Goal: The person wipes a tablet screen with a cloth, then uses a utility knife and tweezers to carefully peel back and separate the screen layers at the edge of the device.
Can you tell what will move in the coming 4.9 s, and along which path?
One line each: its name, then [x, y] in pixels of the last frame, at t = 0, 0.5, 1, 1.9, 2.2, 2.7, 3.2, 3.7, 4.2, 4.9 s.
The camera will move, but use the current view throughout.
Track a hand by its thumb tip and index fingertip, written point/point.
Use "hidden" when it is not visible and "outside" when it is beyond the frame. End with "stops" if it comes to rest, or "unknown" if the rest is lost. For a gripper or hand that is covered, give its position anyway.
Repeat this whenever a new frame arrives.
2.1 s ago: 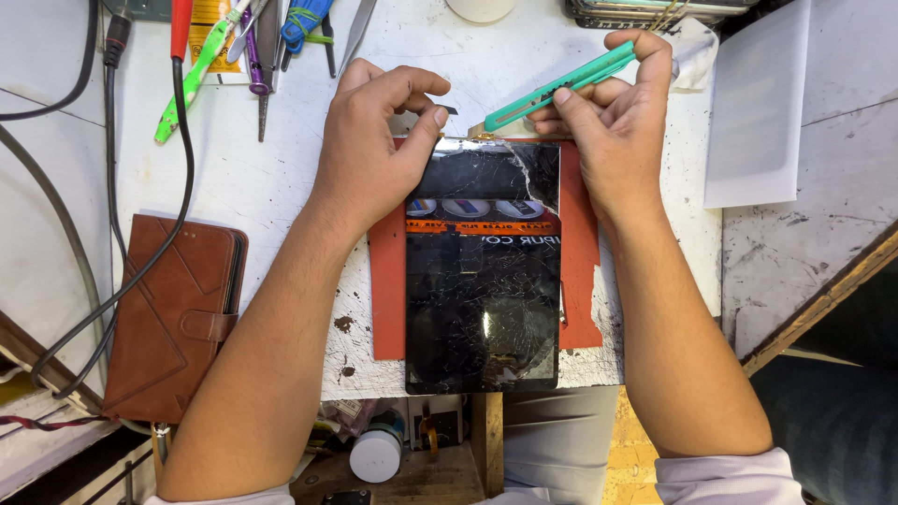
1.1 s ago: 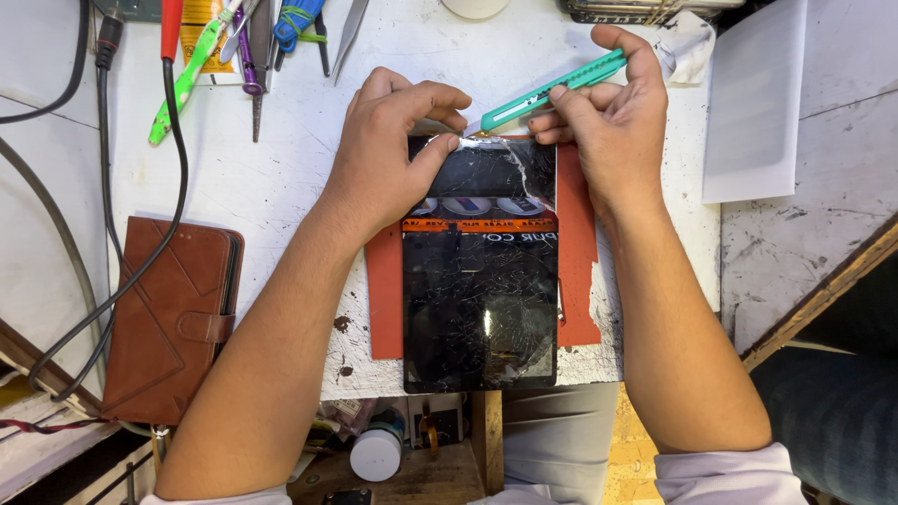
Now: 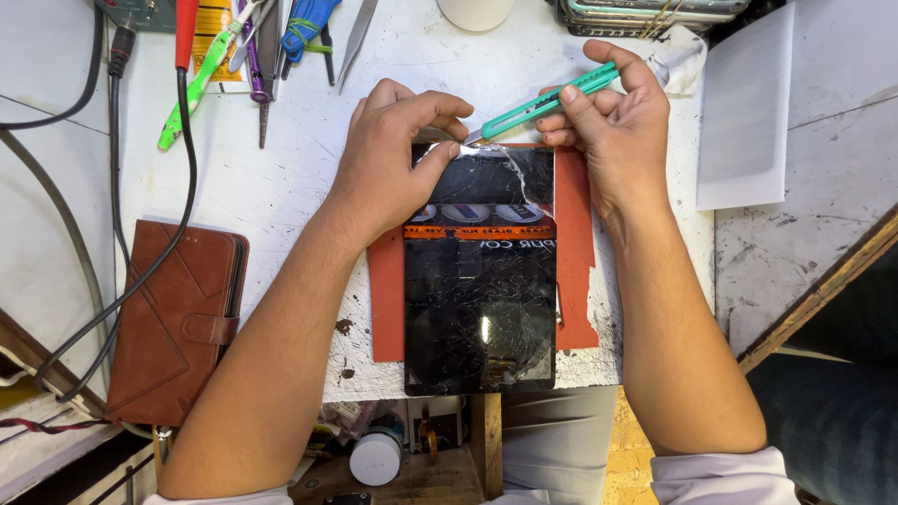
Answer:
left hand: [452, 148]/[469, 113] [451, 148]/[469, 114] [451, 148]/[470, 112] [455, 148]/[470, 112] [454, 148]/[471, 113] [454, 149]/[471, 113] [456, 149]/[477, 117] [454, 148]/[484, 132] [446, 147]/[484, 127] [449, 150]/[479, 106]

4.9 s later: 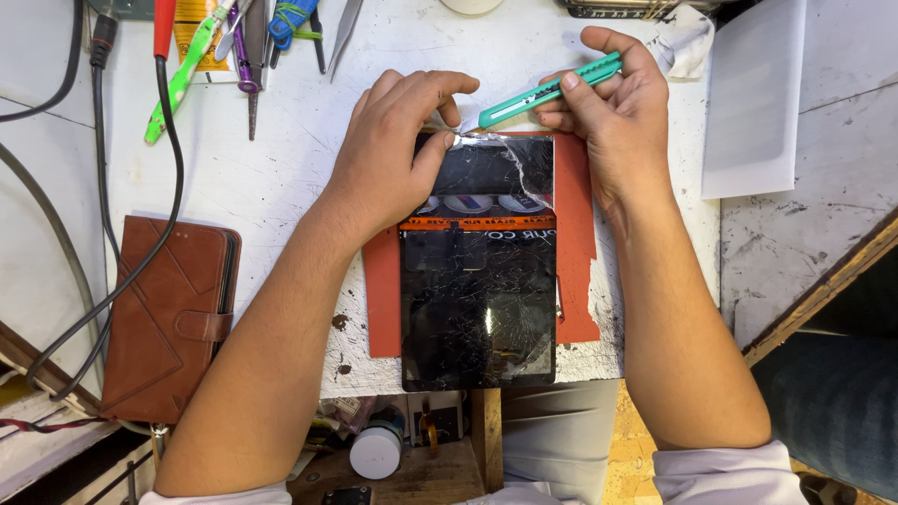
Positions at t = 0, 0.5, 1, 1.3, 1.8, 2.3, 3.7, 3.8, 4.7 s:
left hand: [443, 136]/[473, 90] [443, 134]/[471, 89] [442, 134]/[472, 89] [442, 134]/[471, 90] [440, 135]/[471, 88] [440, 134]/[472, 89] [438, 128]/[455, 123] stops

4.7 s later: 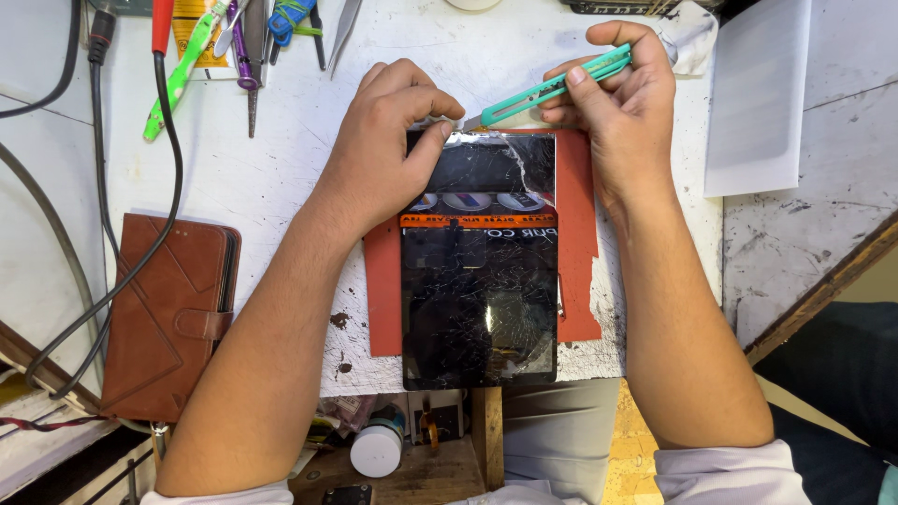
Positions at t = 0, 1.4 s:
right hand: [572, 69]/[594, 32] [569, 65]/[592, 51]

